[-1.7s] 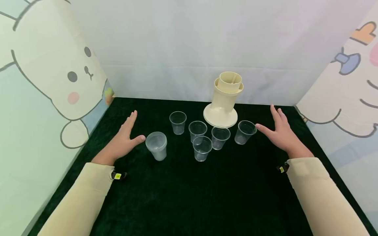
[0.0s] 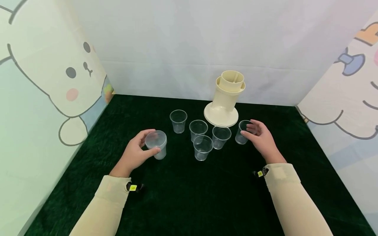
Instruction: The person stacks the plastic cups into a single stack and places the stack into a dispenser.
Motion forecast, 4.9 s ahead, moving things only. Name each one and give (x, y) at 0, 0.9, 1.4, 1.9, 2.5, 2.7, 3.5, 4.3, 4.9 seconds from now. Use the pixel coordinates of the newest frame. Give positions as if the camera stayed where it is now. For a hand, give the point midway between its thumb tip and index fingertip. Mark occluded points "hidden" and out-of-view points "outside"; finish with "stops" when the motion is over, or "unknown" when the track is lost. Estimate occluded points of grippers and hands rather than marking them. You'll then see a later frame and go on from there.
clear plastic cup: (245, 132) (246, 129) (248, 127) (250, 123) (245, 115) (243, 114) (213, 112) (192, 120) (178, 125)
right hand: (249, 124) (252, 121) (255, 118) (256, 113) (248, 106) (245, 104) (214, 102) (192, 109) (178, 114)

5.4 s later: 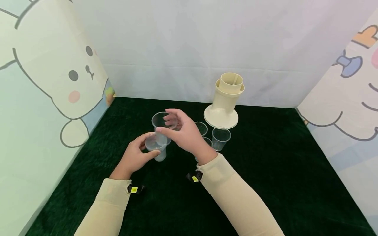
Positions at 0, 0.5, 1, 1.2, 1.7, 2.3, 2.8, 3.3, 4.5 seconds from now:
clear plastic cup: (164, 128) (155, 129) (153, 132) (154, 134) (154, 136) (156, 140) (157, 143) stops
right hand: (161, 118) (152, 120) (149, 123) (150, 125) (150, 127) (151, 132) (153, 136) (153, 138) (169, 130)

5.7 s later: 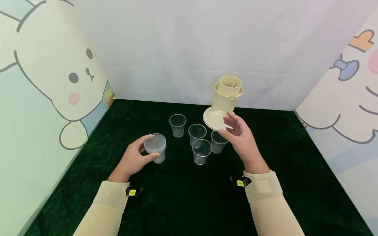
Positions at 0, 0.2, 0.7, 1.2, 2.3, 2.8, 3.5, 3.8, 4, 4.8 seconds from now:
clear plastic cup: (219, 142) (219, 142) (219, 142) (219, 142) (219, 141) (221, 141) (221, 141) (220, 140) (220, 140) (216, 128)
right hand: (225, 121) (228, 121) (226, 125) (222, 129) (217, 134) (220, 131) (220, 129) (219, 129) (218, 127) (213, 116)

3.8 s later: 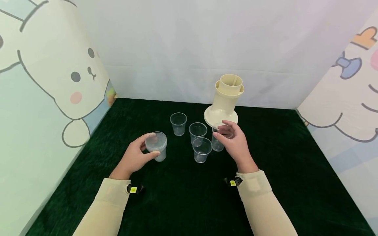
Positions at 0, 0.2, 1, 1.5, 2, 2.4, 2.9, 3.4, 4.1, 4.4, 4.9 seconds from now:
clear plastic cup: (220, 138) (220, 137) (217, 126) (206, 120) (192, 121) (185, 123) (175, 129) (167, 129) (158, 132) (155, 132) (155, 132)
right hand: (219, 127) (219, 126) (214, 115) (202, 109) (187, 110) (179, 112) (168, 118) (160, 118) (150, 122) (147, 123) (147, 121)

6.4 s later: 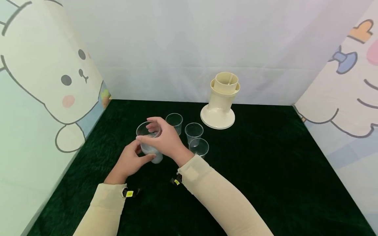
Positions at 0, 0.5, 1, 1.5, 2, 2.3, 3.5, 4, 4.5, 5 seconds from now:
clear plastic cup: (149, 137) (150, 139) (150, 142) (151, 144) (153, 146) stops
right hand: (141, 128) (141, 131) (142, 134) (143, 136) (144, 139) (144, 139) (159, 132) (172, 129) (187, 126) (200, 127)

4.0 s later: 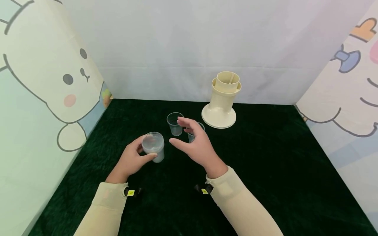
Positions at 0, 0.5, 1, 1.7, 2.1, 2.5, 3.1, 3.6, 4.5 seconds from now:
right hand: (174, 128) (189, 126) (201, 126) (204, 129) (202, 131) (200, 135) (199, 145) (198, 148) (195, 144)

